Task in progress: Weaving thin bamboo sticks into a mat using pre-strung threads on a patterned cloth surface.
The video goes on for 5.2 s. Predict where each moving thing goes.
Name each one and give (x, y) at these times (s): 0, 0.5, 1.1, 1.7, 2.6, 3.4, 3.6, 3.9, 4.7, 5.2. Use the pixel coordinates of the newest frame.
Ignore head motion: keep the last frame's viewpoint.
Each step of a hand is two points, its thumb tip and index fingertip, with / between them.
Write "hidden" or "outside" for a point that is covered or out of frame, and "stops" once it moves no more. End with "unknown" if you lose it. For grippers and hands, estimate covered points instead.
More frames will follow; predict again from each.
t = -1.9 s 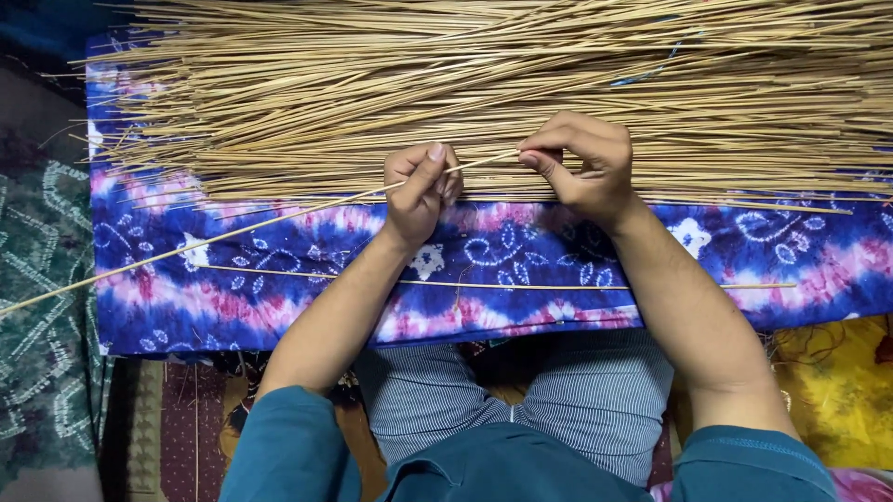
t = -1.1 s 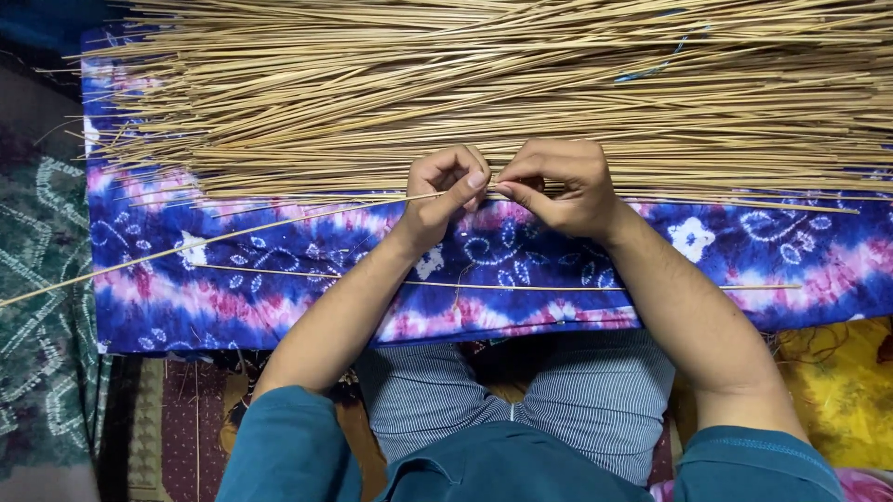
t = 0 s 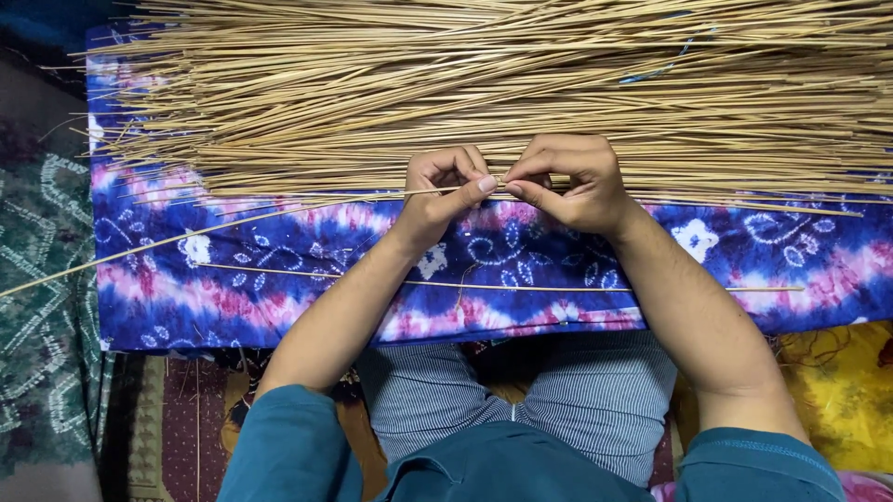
long thin bamboo stick: (246, 220) (255, 233) (260, 224) (266, 223) (284, 216) (296, 200) (297, 202) (302, 203) (319, 197) (324, 198)
left hand: (493, 182)/(479, 191) (492, 183)/(491, 192) (487, 186)/(496, 188) (490, 185)/(494, 189) (488, 176)/(491, 185) (479, 175)/(483, 182) (483, 179)/(488, 175) (491, 187)/(493, 179) (462, 166)/(477, 173) (478, 175)/(485, 171)
right hand: (507, 182)/(506, 184) (521, 175)/(523, 177) (528, 178)/(523, 185) (530, 186)/(532, 180) (523, 176)/(529, 171) (523, 175)/(530, 167) (522, 178)/(532, 167) (516, 182)/(530, 175) (571, 148)/(576, 140) (559, 154)/(566, 160)

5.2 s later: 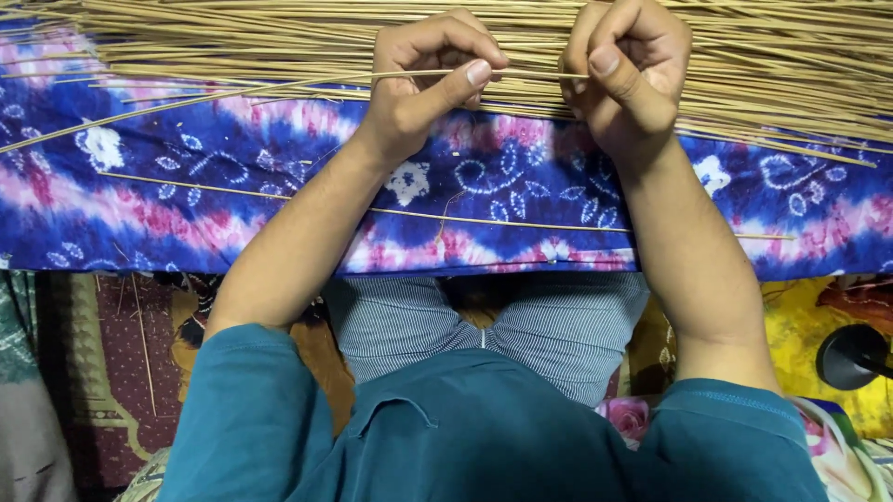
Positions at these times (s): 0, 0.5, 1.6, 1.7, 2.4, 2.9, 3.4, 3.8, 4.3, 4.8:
long thin bamboo stick: (265, 88) (270, 97) (279, 97) (281, 100) (389, 102) (411, 100) (417, 83) (417, 86) (425, 73) (433, 75)
left hand: (486, 74)/(495, 69) (495, 90)/(491, 84) (474, 65)/(463, 90) (480, 71)/(466, 95) (489, 77)/(485, 79) (497, 93)/(484, 100) (492, 78)/(493, 75) (493, 86)/(490, 85) (475, 70)/(453, 85) (470, 78)/(446, 90)
right hand: (600, 54)/(602, 65) (626, 40)/(617, 86) (627, 64)/(643, 65) (579, 84)/(617, 82) outside (555, 59)/(574, 52) (567, 50)/(572, 51) (596, 43)/(595, 45) (592, 27)/(598, 37) (580, 33)/(588, 45)

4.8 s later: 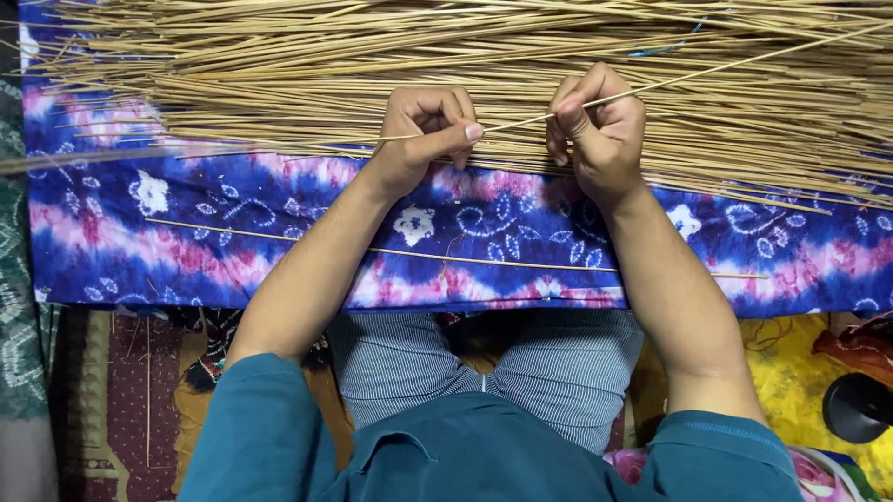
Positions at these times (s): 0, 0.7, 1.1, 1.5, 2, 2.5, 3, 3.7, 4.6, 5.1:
long thin bamboo stick: (446, 132) (445, 130) (444, 129) (444, 129) (445, 136) (444, 136) (446, 140) (463, 135) (472, 122) (471, 126)
left hand: (476, 135)/(456, 144) (477, 132)/(455, 143) (478, 129)/(455, 140) (479, 127)/(456, 139) (481, 138)/(459, 147) (481, 137)/(459, 147) (490, 140)/(470, 149) (495, 135)/(477, 149) (475, 124)/(450, 135) (475, 131)/(448, 141)
right hand: (564, 102)/(571, 111) (561, 107)/(570, 112) (559, 103)/(571, 113) (559, 97)/(575, 105) (564, 106)/(575, 111) (563, 104)/(574, 110) (546, 115)/(561, 123) (533, 124)/(555, 128) (620, 75)/(637, 101) (588, 97)/(606, 112)

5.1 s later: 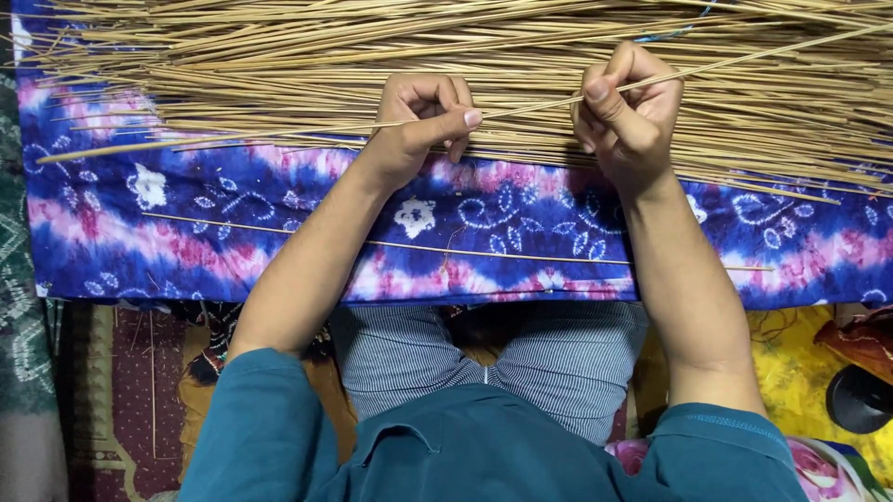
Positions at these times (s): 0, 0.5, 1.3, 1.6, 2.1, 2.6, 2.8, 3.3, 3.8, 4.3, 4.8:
long thin bamboo stick: (472, 117) (464, 116) (465, 115) (480, 132) (483, 136) (488, 94) (497, 89) (495, 116) stops
left hand: (475, 122)/(447, 133) (479, 119)/(453, 132) (480, 118)/(455, 131) (480, 137)/(455, 145) (496, 143)/(473, 150) (468, 97)/(453, 114) (466, 93)/(448, 110) (484, 120)/(459, 133) (480, 112)/(456, 128) (480, 122)/(457, 133) (481, 121)/(453, 132)
right hand: (592, 85)/(611, 101) (570, 86)/(594, 101) (568, 87)/(594, 97) (574, 111)/(600, 116) (524, 141)/(550, 142) (580, 84)/(606, 95) (599, 69)/(619, 89) (550, 114)/(580, 120) stops

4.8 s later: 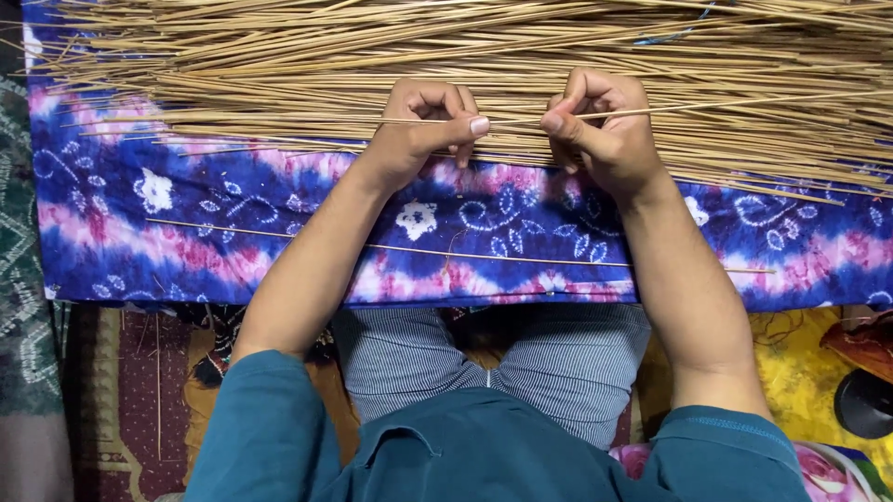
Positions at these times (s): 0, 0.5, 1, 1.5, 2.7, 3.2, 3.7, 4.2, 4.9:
long thin bamboo stick: (500, 121) (501, 106) (508, 127) (514, 124) (522, 132) (525, 130) (530, 139) (534, 139) (542, 121)
left hand: (483, 129)/(456, 140) (479, 111)/(471, 122) (491, 133)/(478, 145) (483, 126)/(467, 138) (483, 133)/(460, 152) (484, 133)/(462, 151) (483, 143)/(457, 158) (485, 137)/(461, 154) (480, 121)/(457, 134)
right hand: (547, 122)/(574, 126) (550, 108)/(574, 117) (523, 133)/(547, 136) (523, 132)/(549, 131) (519, 139)/(533, 138) (517, 138)/(531, 135) (519, 149)/(533, 140) (518, 146)/(530, 141) (544, 126)/(566, 126)

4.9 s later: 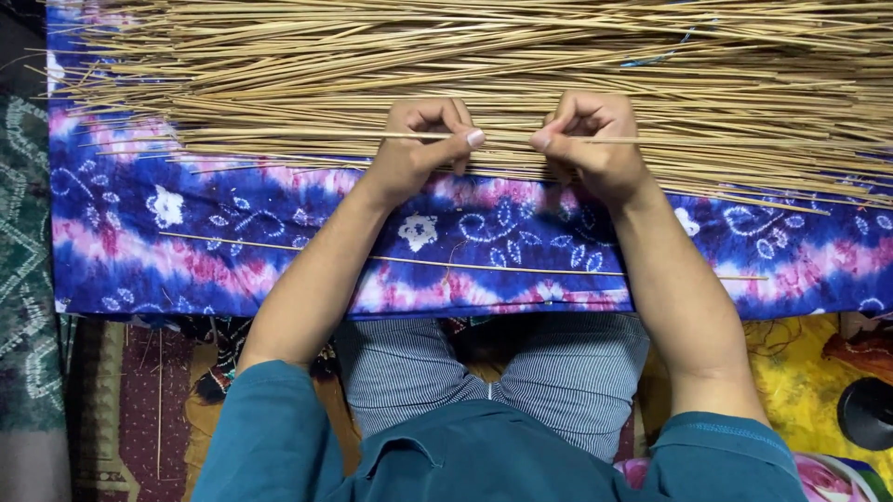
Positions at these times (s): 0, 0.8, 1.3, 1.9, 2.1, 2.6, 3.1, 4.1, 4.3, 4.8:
long thin bamboo stick: (537, 139) (545, 150) (552, 155) (558, 156) (561, 157) (566, 157) (574, 159) (593, 137) (595, 154) (599, 157)
left hand: (478, 140)/(457, 152) (487, 154)/(466, 164) (485, 161)/(464, 169) (486, 151)/(467, 161) (487, 159)/(465, 166) (489, 153)/(469, 162) (488, 167)/(468, 169) (479, 136)/(460, 145) (492, 153)/(474, 160) (489, 168)/(468, 172)
right hand: (539, 144)/(560, 144) (531, 154)/(545, 153) (526, 164)/(539, 156) (526, 156)/(535, 152) (524, 164)/(536, 159) (521, 159)/(534, 155) (528, 169)/(541, 162) (551, 138)/(572, 141) (531, 151)/(545, 150) (529, 169)/(538, 162)

